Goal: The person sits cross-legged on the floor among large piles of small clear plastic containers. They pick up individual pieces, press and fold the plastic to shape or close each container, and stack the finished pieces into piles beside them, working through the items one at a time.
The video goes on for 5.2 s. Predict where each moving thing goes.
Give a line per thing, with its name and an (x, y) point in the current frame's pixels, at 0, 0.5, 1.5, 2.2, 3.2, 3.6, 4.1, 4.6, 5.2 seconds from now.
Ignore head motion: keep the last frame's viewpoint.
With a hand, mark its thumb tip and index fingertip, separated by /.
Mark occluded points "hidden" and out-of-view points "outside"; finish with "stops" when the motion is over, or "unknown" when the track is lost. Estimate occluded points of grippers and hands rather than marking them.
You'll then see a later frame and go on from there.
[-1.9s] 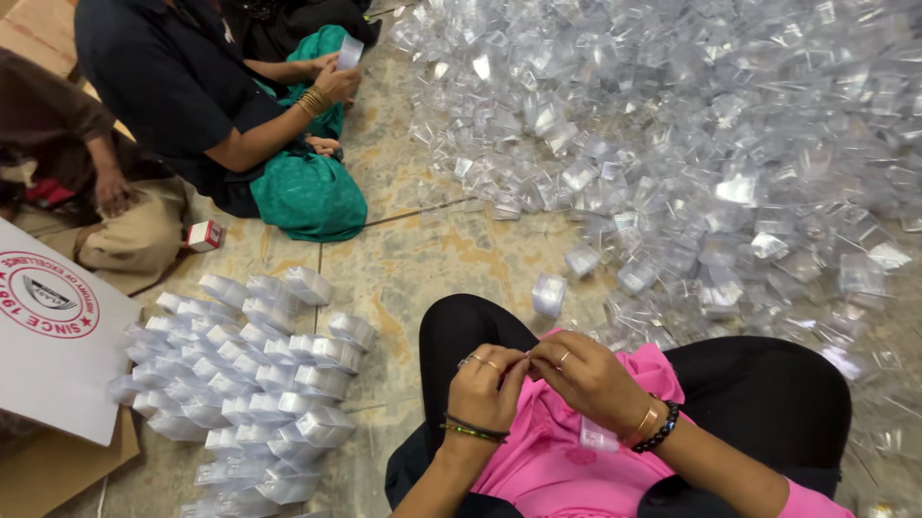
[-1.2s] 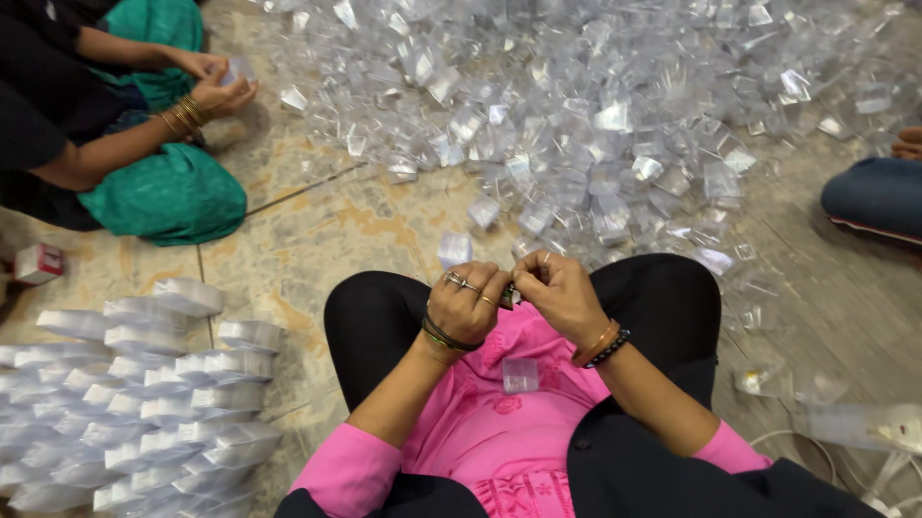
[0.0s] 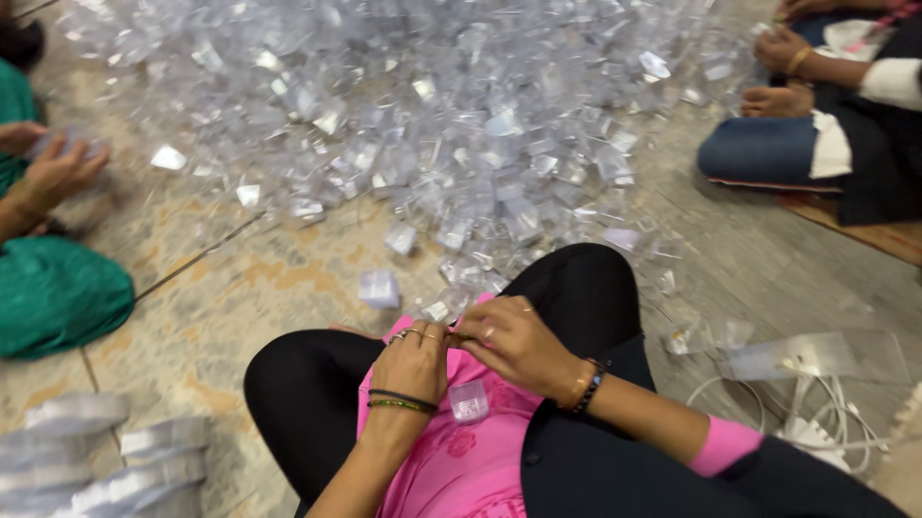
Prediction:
green and black candy wrapper: (451, 337) (483, 348) hidden (443, 314) (423, 314) (419, 315) (418, 318) (419, 325) (431, 319)
left hand: (446, 339)/(440, 335) (474, 343)/(469, 335) (444, 315)/(444, 304) (419, 317)/(420, 311) (416, 322)/(417, 313) (416, 326)/(418, 326) (416, 327)/(415, 334) (421, 332)/(413, 319) (421, 330)/(417, 324)
right hand: (472, 350)/(467, 332) (485, 342)/(486, 331) (458, 312)/(461, 306) (464, 301)/(460, 297) (452, 330)/(455, 321) (435, 340)/(443, 307) (434, 332)/(431, 319) (437, 337)/(432, 329) (452, 322)/(448, 310)

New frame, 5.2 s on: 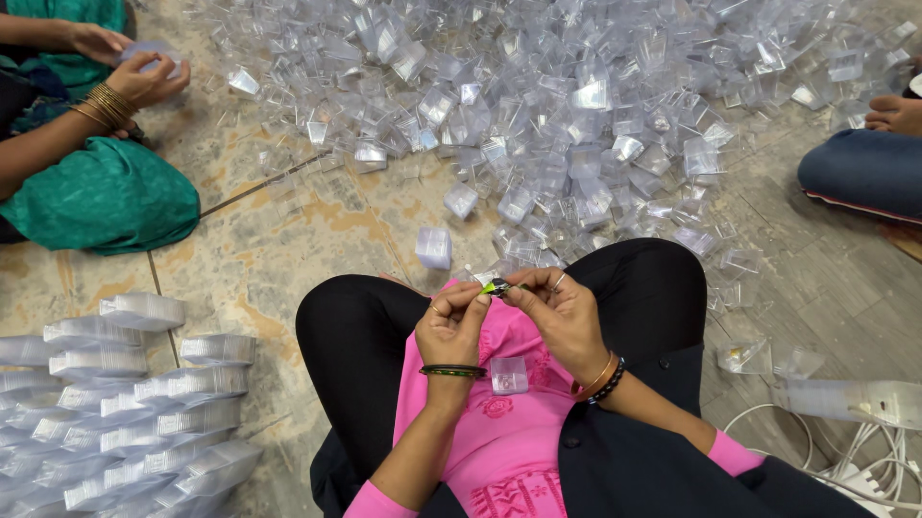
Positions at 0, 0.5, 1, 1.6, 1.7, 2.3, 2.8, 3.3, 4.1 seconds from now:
green and black candy wrapper: (494, 288) (489, 301) (490, 309) (495, 316) (494, 318) (511, 305) (514, 310) (569, 415) hidden
left hand: (482, 297)/(479, 290) (474, 305)/(476, 299) (484, 312)/(477, 306) (480, 312)/(488, 309) (481, 313)/(490, 311) (489, 313)/(481, 294) (487, 317)/(497, 309) (543, 427)/(556, 415) (530, 450)/(536, 430)
right hand: (516, 295)/(513, 282) (525, 299)/(525, 293) (523, 304)/(524, 292) (520, 311)/(519, 298) (520, 312)/(520, 300) (536, 307)/(558, 305) (534, 302)/(554, 302) (600, 389)/(632, 365) (582, 396)/(622, 366)

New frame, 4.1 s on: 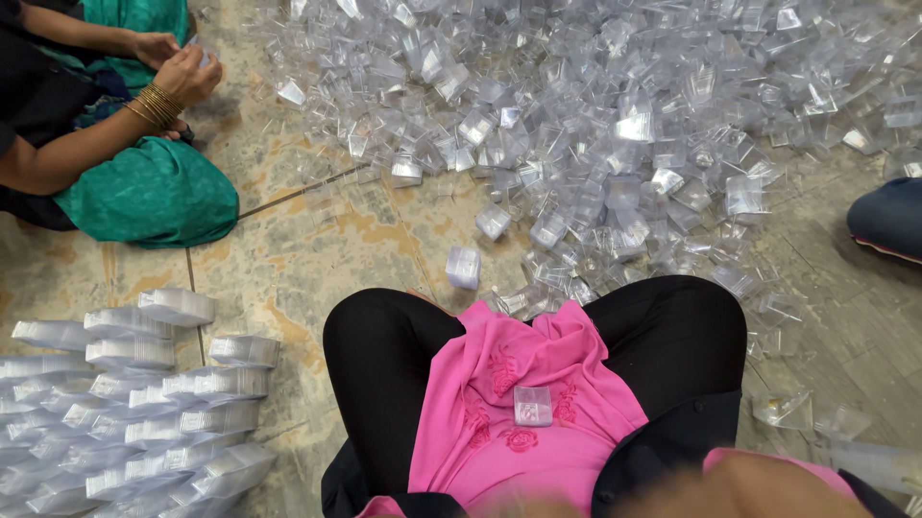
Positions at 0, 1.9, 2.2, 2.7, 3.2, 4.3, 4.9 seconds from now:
left hand: (583, 509)/(590, 488) outside outside outside (536, 514)/(568, 468) outside outside
right hand: (645, 458)/(689, 429) (500, 349)/(495, 330) (544, 328)/(543, 309) (594, 296)/(597, 289) (582, 291)/(586, 285) (577, 280)/(585, 271) (581, 274)/(588, 267)

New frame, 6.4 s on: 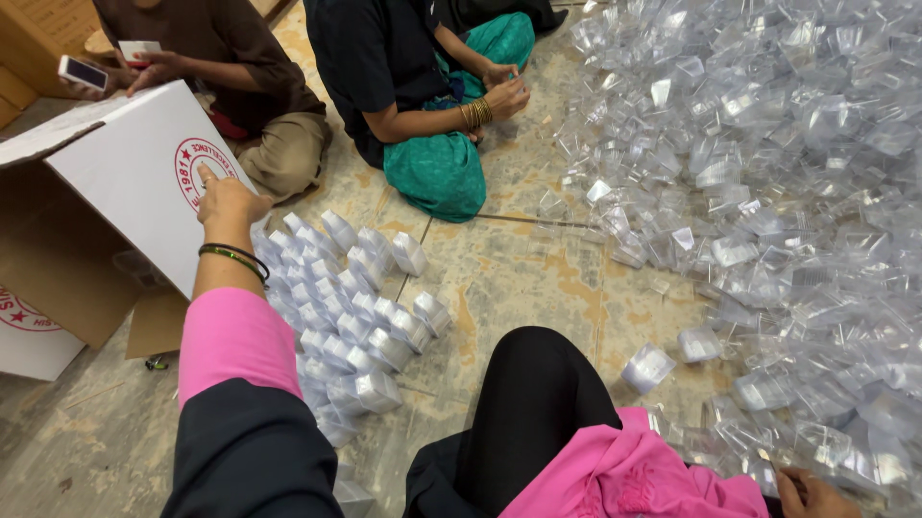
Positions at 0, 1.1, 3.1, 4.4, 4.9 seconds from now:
tall stack of clear plastic containers: (647, 368) (647, 368) (647, 368) (685, 397) (665, 421)
left hand: (276, 195)/(232, 186) (279, 213)/(243, 201) outside (670, 387)/(688, 380) (632, 401)/(639, 384)
right hand: (764, 455)/(776, 448) (758, 454)/(768, 449) (766, 474)/(771, 472) (700, 426)/(722, 379) (692, 441)/(702, 405)

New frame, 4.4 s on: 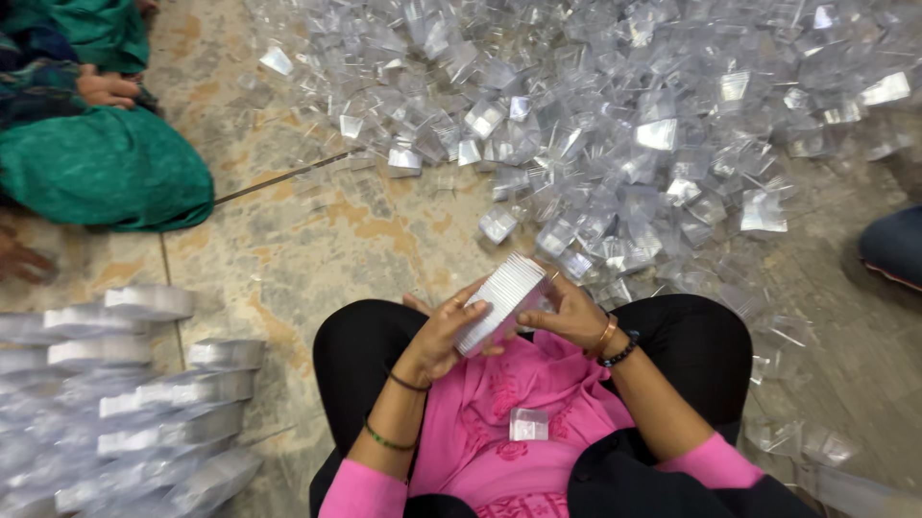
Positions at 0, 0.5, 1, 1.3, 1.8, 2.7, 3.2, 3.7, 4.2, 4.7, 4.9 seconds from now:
tall stack of clear plastic containers: (498, 304) (490, 350) (377, 370) (236, 411) stops
short stack of clear plastic containers: (497, 224) (497, 224) (497, 224) (496, 225) (473, 261) (486, 312) (457, 319) (486, 316) (449, 263) (496, 313) (499, 313)
clear plastic container: hidden hidden hidden hidden hidden hidden hidden hidden (512, 176) (528, 298) hidden
left hand: (482, 304)/(496, 280) (453, 352)/(457, 318) (384, 340)/(361, 294) (288, 373)/(278, 370) (340, 301)/(330, 284) (509, 325)/(497, 294) (429, 283)/(462, 288) (497, 313)/(498, 286) (442, 227)/(443, 227) (503, 286)/(520, 285) (510, 306)/(520, 295)
right hand: (521, 320)/(520, 263) (520, 338)/(515, 299) (470, 356)/(463, 312) (483, 253)/(487, 230) (480, 281)/(487, 265) (518, 331)/(512, 321) (540, 301)/(536, 292) (502, 329)/(493, 311) (528, 197)/(526, 168) (520, 287)/(513, 277) (514, 293)/(511, 260)

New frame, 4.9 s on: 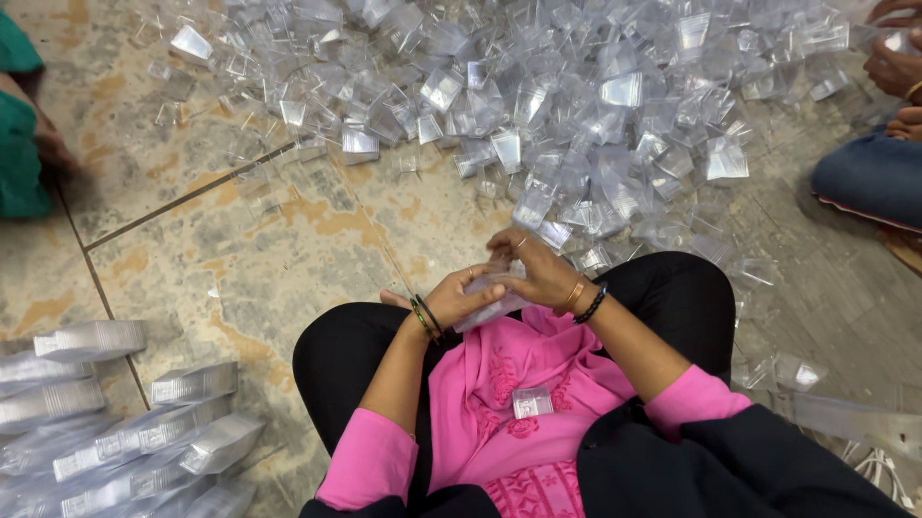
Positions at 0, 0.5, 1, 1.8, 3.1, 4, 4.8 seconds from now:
short stack of clear plastic containers: (487, 298) (492, 292) (442, 259) (477, 284) (464, 281) (431, 270) (448, 281)
small stack of clear plastic containers: hidden hidden (560, 229) (501, 250) hidden hidden hidden
left hand: (499, 291)/(506, 276) (510, 291)/(500, 265) (420, 219)/(429, 224) (488, 262)/(486, 262) (464, 243)/(468, 234) (438, 226)/(431, 233) (469, 238)/(469, 238)
right hand: (502, 276)/(495, 243) (513, 295)/(497, 291) (547, 222)/(544, 205) (513, 254)/(504, 244) (493, 263)/(489, 243) (460, 201)/(459, 204) (510, 204)/(506, 212)

